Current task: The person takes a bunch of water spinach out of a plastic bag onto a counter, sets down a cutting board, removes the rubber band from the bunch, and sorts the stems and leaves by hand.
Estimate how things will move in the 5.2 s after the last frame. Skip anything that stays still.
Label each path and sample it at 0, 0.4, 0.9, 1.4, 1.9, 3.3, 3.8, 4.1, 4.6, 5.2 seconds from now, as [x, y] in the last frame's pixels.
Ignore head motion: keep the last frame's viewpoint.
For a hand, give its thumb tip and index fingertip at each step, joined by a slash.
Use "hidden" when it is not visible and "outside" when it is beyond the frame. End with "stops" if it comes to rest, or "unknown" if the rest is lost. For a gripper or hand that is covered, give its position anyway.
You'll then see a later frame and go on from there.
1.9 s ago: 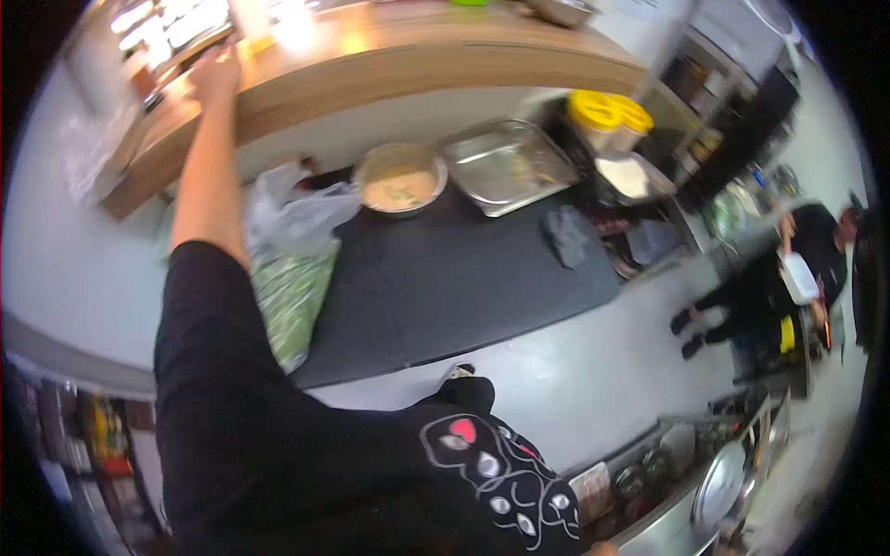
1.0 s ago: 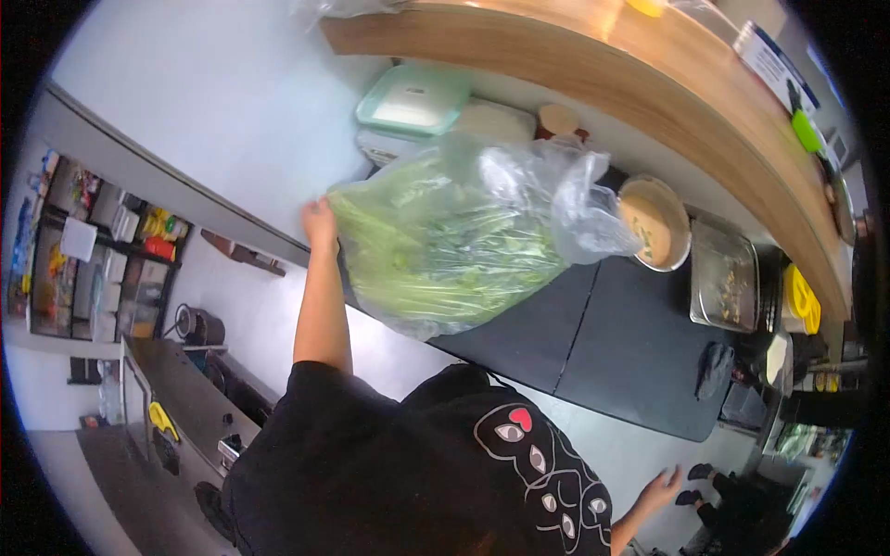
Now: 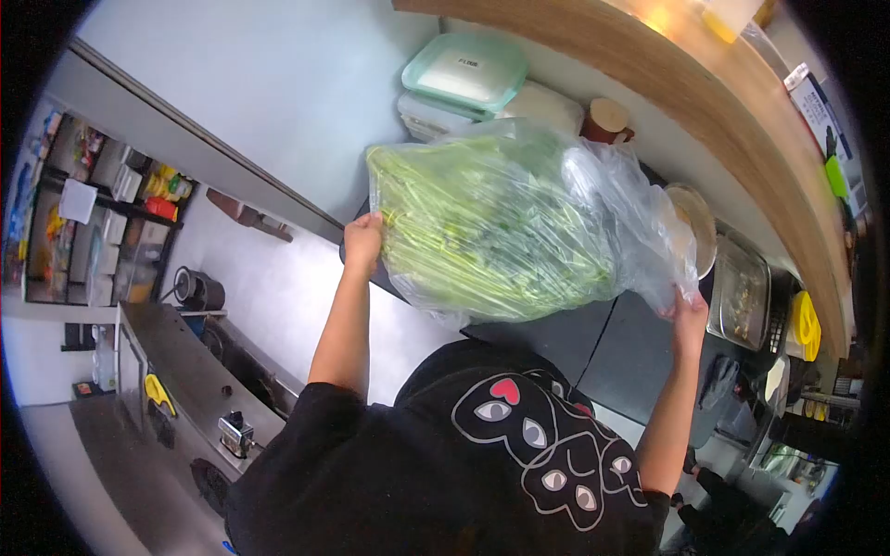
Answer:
large clear plastic bag: [521, 222] [531, 233] [507, 234] [512, 226] [531, 247] [541, 257] [546, 260] [540, 256] [539, 230] [509, 236]
bunch of water spinach: [487, 234] [503, 239] [481, 235] [500, 236] [543, 263] stops
crumpled white tissue: [581, 174] [581, 174] [581, 174] [581, 174] [581, 174] [686, 288] [670, 317] stops
left hand: [379, 213]/[387, 218] [390, 183]/[400, 186] [383, 206]/[383, 213] [572, 275]/[590, 265] [532, 230]/[571, 190] [586, 240]/[604, 166] [572, 299]/[622, 209] [574, 311]/[629, 243] [528, 204]/[511, 185] [567, 312]/[611, 276]
right hand: [677, 288]/[673, 284] [677, 331]/[676, 329] [570, 343]/[551, 312] [548, 358]/[541, 326] [596, 333]/[599, 316] [694, 307]/[695, 299] [675, 343]/[689, 331] [616, 349]/[616, 325] [571, 321]/[579, 304] [552, 360]/[552, 349]

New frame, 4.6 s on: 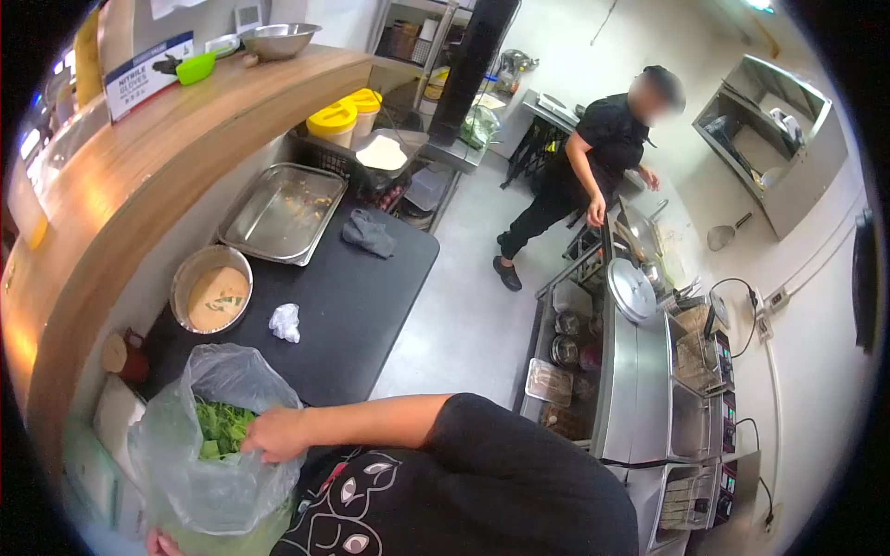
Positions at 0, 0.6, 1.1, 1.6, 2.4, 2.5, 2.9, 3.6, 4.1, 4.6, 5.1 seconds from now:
large clear plastic bag: [211, 452] [227, 463] [225, 474] [222, 464] [219, 469] [217, 468] [219, 468] [219, 466] [226, 463] [226, 457] [223, 465]
left hand: [165, 536]/[159, 533] [261, 468]/[226, 426] [259, 496]/[197, 456] [261, 452]/[248, 443] [270, 470]/[262, 460] [269, 472]/[264, 462] [275, 475]/[274, 469] [273, 465]/[266, 460] [270, 471]/[263, 466] [267, 473]/[257, 462] [239, 479]/[225, 462]
right hand: [272, 460]/[258, 449] [326, 452]/[322, 441] [317, 452]/[291, 425] [311, 438]/[287, 411] [313, 444]/[293, 413] [312, 444]/[293, 412] [315, 443]/[297, 410] [317, 445]/[297, 412] [313, 451]/[293, 424] stops

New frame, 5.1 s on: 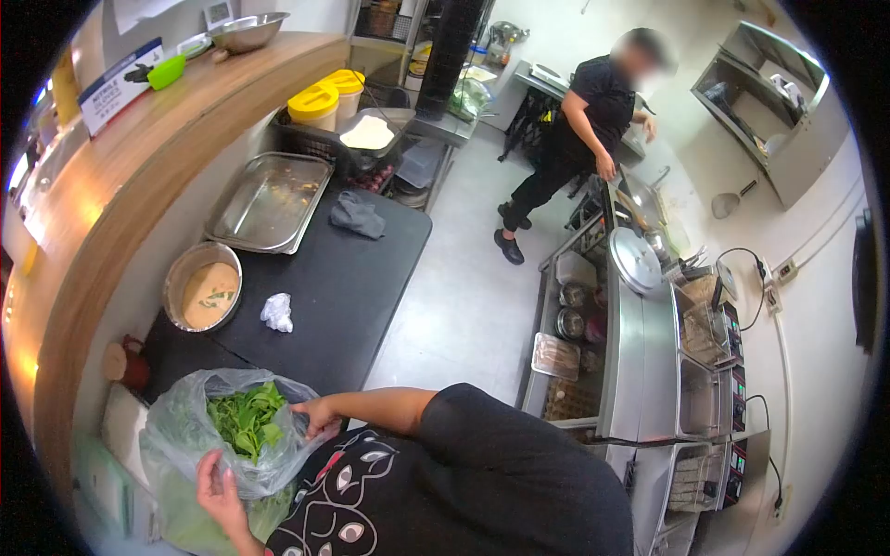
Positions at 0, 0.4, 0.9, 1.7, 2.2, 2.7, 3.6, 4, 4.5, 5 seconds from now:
large clear plastic bag: [222, 459] [223, 455] [220, 445] [227, 452] [225, 454] [235, 468] [248, 428] [277, 406] [236, 414] [221, 453]
bunch of water spinach: [236, 445] [236, 445] [238, 441] [241, 442] [239, 443] [245, 479] [267, 434] [294, 410] [247, 415] [244, 452]
left hand: [231, 473]/[217, 456] [162, 522]/[156, 514] [225, 544]/[217, 550] [257, 520]/[254, 521] [264, 529]/[264, 529] outside [215, 551]/[205, 528] [182, 514]/[177, 493] [143, 498]/[146, 478] [200, 543]/[203, 536]
right hand: [309, 441]/[286, 410] [307, 436]/[280, 402] [280, 416]/[250, 399] [281, 447]/[239, 417] [279, 453]/[251, 418] [270, 419]/[275, 410] [296, 335]/[295, 340] [313, 304]/[313, 308] [279, 336]/[261, 300] [185, 435]/[183, 432]

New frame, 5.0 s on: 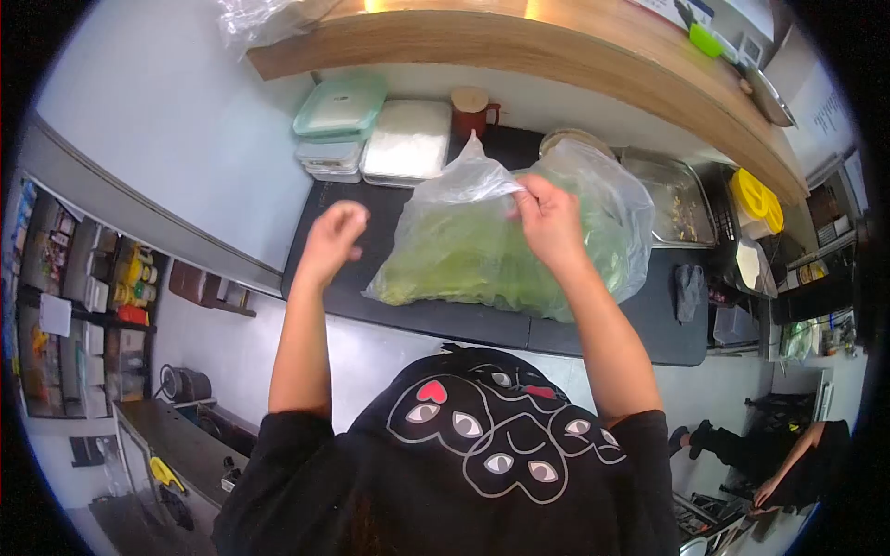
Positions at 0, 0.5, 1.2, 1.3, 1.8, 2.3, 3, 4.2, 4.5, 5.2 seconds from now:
large clear plastic bag: [508, 236] [543, 257] [563, 258] [572, 260] [580, 250] [578, 246] [545, 242] [534, 271] stops
bunch of water spinach: [494, 257] [538, 259] [548, 261] [548, 261] [548, 261] [548, 261] [548, 261] [533, 270] stops
left hand: [365, 217]/[367, 220] [412, 265]/[411, 249] [518, 169]/[515, 163] [534, 163]/[529, 162] [547, 164]/[548, 163] [550, 156]/[551, 155] [474, 266]/[489, 228] [394, 233]/[389, 231] [411, 247]/[396, 234] [387, 254]/[388, 253]
right hand: [514, 194]/[512, 192] [459, 305]/[462, 289] [544, 279]/[555, 244] [544, 280]/[556, 246] [548, 278]/[558, 253] [546, 278]/[556, 253] [502, 281]/[507, 266] [612, 283]/[614, 279] [609, 285]/[610, 280] [612, 293]/[610, 300]

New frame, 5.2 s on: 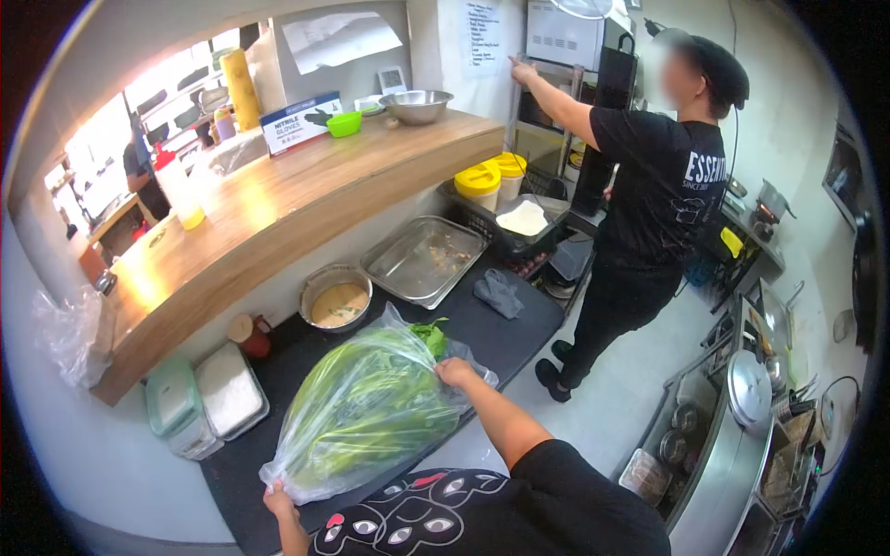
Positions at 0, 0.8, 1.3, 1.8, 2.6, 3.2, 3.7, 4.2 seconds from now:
large clear plastic bag: [373, 406] [354, 412] [340, 415] [332, 418] [310, 422] [307, 414] [302, 419] [311, 435]
bunch of water spinach: [375, 403] [363, 409] [357, 416] [359, 422] [337, 425] [336, 399] [328, 409] [337, 426]
left hand: [276, 479]/[278, 477] [238, 469]/[237, 462] [199, 459]/[204, 437] [170, 427]/[173, 414] [230, 471]/[198, 454] [269, 460]/[248, 449] [276, 479]/[266, 465] [257, 504]/[264, 493]
right hand: [431, 367]/[440, 370] [443, 358]/[448, 366] [450, 369]/[450, 374] [451, 371]/[451, 372] [234, 414]/[223, 413] [228, 483]/[215, 477] [241, 478]/[218, 469] [359, 402]/[351, 392]

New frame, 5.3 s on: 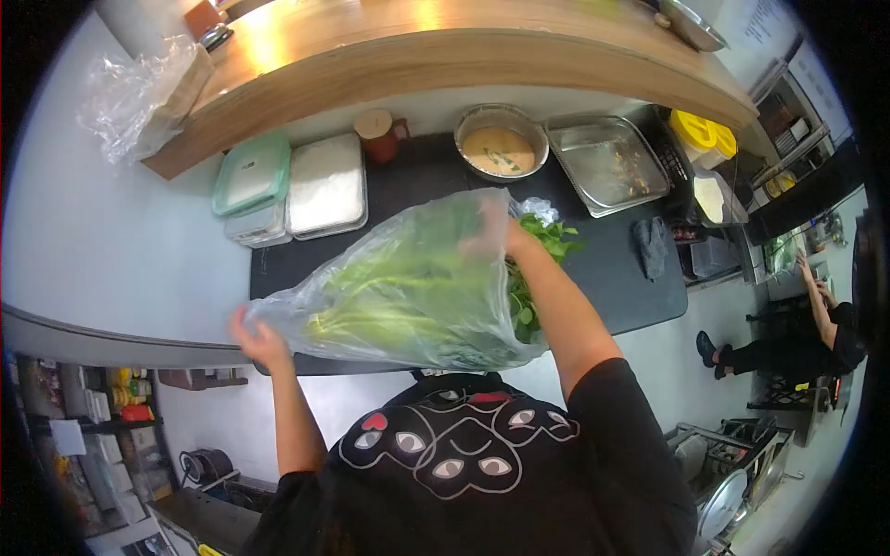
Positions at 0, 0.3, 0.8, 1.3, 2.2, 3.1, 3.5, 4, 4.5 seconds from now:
large clear plastic bag: [403, 285] [411, 280] [419, 281] [421, 287] [424, 306] [442, 316] [470, 312] [455, 307] [442, 314]
bunch of water spinach: [431, 289] [446, 282] [454, 282] [474, 269] [515, 301] [521, 310] [510, 312] [527, 289] [538, 292]
left hand: [262, 316]/[246, 310] [356, 249]/[352, 250] [360, 254]/[351, 263] [336, 257]/[328, 263] [423, 244]/[428, 247] [382, 272]/[376, 275] [367, 325]/[372, 273] [316, 328]/[333, 309] [331, 353]/[333, 322]
right hand: [466, 249]/[475, 209] [473, 246]/[489, 207] [500, 277]/[495, 237] [525, 263]/[516, 229] [530, 336]/[523, 302] [553, 325]/[550, 285] [559, 297]/[568, 260] [575, 281]/[582, 237] [635, 297]/[646, 270]

